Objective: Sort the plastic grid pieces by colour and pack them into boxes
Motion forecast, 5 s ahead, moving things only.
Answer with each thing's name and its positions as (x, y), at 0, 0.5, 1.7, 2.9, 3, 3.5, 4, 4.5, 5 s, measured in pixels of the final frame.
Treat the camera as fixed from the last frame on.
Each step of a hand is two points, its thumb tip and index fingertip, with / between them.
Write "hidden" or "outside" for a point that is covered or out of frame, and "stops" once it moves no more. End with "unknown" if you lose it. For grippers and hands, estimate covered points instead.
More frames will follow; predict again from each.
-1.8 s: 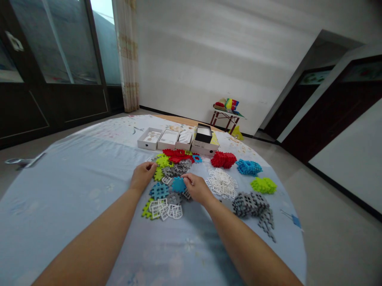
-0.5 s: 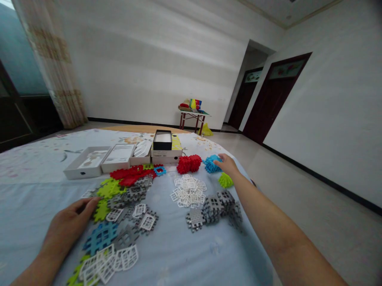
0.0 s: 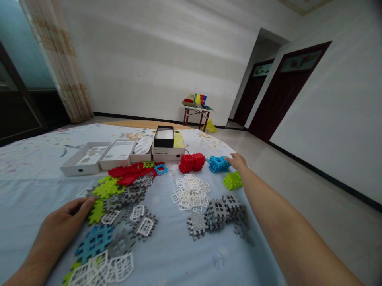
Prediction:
lime green frame piece: (149, 164) (149, 164) (144, 169) (131, 196) (133, 196) (175, 177) (238, 178) stops
left hand: (95, 199)/(94, 201) (95, 200)/(96, 201) (84, 197)/(91, 191) (79, 199)/(92, 194) (80, 199)/(92, 194) (80, 199)/(89, 194) unknown
right hand: (226, 158)/(230, 155) (224, 157)/(222, 154) (142, 175)/(148, 170) (132, 204)/(134, 191) (135, 205)/(136, 190) (179, 188)/(181, 173) (238, 179)/(240, 173) (237, 181)/(240, 175) (235, 178)/(237, 172)

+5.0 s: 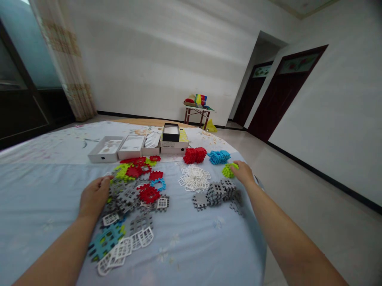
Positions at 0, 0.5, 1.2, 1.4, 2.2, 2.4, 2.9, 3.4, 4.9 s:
grey plastic tile: hidden hidden hidden hidden (172, 190) (201, 200) (199, 203) (201, 202) hidden
grey four-hole grid piece: (162, 203) (162, 203) (162, 203) (162, 203) (162, 203) (162, 203) (162, 203) (162, 203) (164, 211)
left hand: (108, 180)/(113, 178) (108, 180)/(115, 179) (125, 179)/(126, 175) unknown
right hand: (231, 167)/(233, 163) (177, 182)/(175, 176) (159, 198)/(156, 189) (150, 197)/(150, 186) (172, 200)/(172, 187) (193, 203)/(196, 193) (193, 214)/(191, 199) (205, 212)/(196, 198) (168, 204)/(162, 197)

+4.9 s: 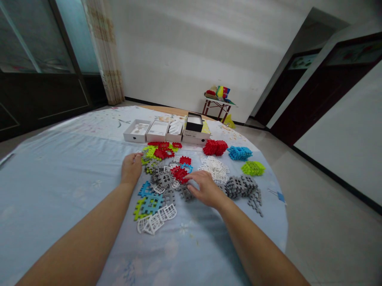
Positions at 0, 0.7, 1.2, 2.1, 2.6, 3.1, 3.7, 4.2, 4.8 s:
grey four-hole grid piece: (186, 191) (198, 185) (222, 187) (220, 187) (220, 187) (220, 187) hidden hidden hidden
white arched window grid: (168, 212) (168, 212) (168, 212) (168, 212) (168, 212) (168, 212) (168, 212) (172, 203) hidden
left hand: (139, 156)/(144, 155) (139, 156)/(144, 155) (140, 156)/(144, 156) (188, 199)/(187, 192) (201, 168)/(195, 175) (185, 160)/(183, 160) (176, 210)/(178, 193) (169, 208)/(175, 185) (173, 189)/(176, 172)
right hand: (190, 187)/(185, 179) (198, 196)/(192, 179) (220, 190)/(216, 175) (194, 211)/(193, 208) (191, 208)/(189, 206) stops

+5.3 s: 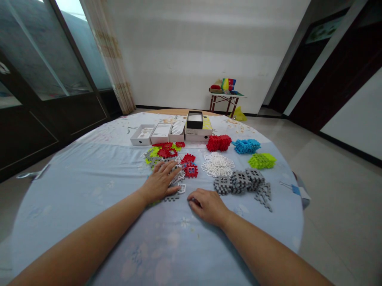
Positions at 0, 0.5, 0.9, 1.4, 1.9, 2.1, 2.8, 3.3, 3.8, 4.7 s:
lime green frame piece: (151, 203) (151, 199) (154, 195) (155, 184) (154, 196) (163, 184) (196, 175) (262, 156) (264, 157) hidden
left hand: (179, 187)/(182, 170) (160, 196)/(157, 188) (153, 201)/(160, 185) (157, 174)/(157, 176) (155, 190)/(156, 188) (164, 180)/(165, 180) (187, 178)/(186, 168) (170, 167)/(169, 162) (166, 165)/(165, 160) (147, 163)/(147, 158)
right hand: (192, 203)/(188, 202) (192, 204)/(189, 202) (192, 204)/(189, 202) (193, 204)/(188, 201) (192, 205)/(188, 201) (192, 202)/(188, 200) (201, 186)/(201, 171) (263, 157)/(266, 153) (263, 154)/(265, 151) (177, 163)/(177, 158)

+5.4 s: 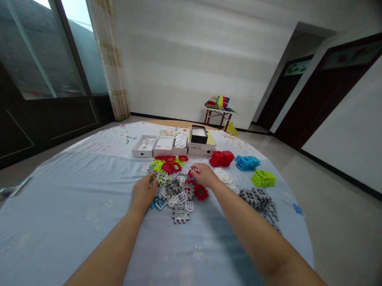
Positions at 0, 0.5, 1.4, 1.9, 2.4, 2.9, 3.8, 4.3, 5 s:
red frame piece: (194, 173) (194, 173) (195, 179) (218, 154) hidden hidden hidden hidden hidden
left hand: (155, 180)/(156, 174) (156, 179)/(156, 174) (156, 179)/(155, 175) (156, 179)/(155, 175) (157, 180)/(157, 175) (157, 180)/(158, 179) (143, 174)/(148, 174) (145, 174)/(150, 174) (147, 174)/(151, 175)
right hand: (191, 173)/(189, 170) (195, 174)/(194, 169) (197, 186)/(194, 172) (222, 156)/(218, 148) (201, 169)/(197, 162) (183, 192)/(179, 185) (152, 215)/(147, 208) (162, 208)/(155, 202) (196, 180)/(195, 178)

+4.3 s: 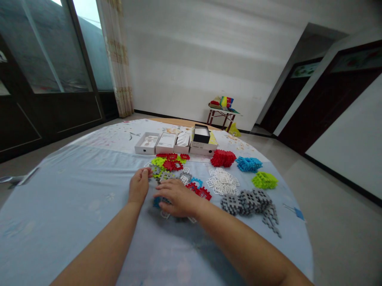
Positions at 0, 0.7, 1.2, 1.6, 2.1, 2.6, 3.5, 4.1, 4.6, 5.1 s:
blue frame piece: (196, 184) (194, 177) (189, 189) (187, 186) (226, 159) (252, 158) hidden hidden hidden hidden
left hand: (147, 170)/(151, 170) (149, 170)/(153, 171) (149, 170)/(153, 170) (150, 170)/(153, 170) (151, 169)/(153, 170) (152, 170)/(153, 171) (151, 170)/(154, 170) (152, 171)/(155, 170) (167, 176)/(167, 173) (160, 174)/(162, 172)
right hand: (162, 204)/(156, 198) (197, 178)/(195, 176) (188, 192)/(192, 187) (182, 194)/(190, 186) (225, 166)/(225, 154) (252, 161)/(254, 153) (231, 166)/(228, 161) (201, 210)/(198, 208) (206, 208)/(202, 203) (207, 191)/(202, 188)

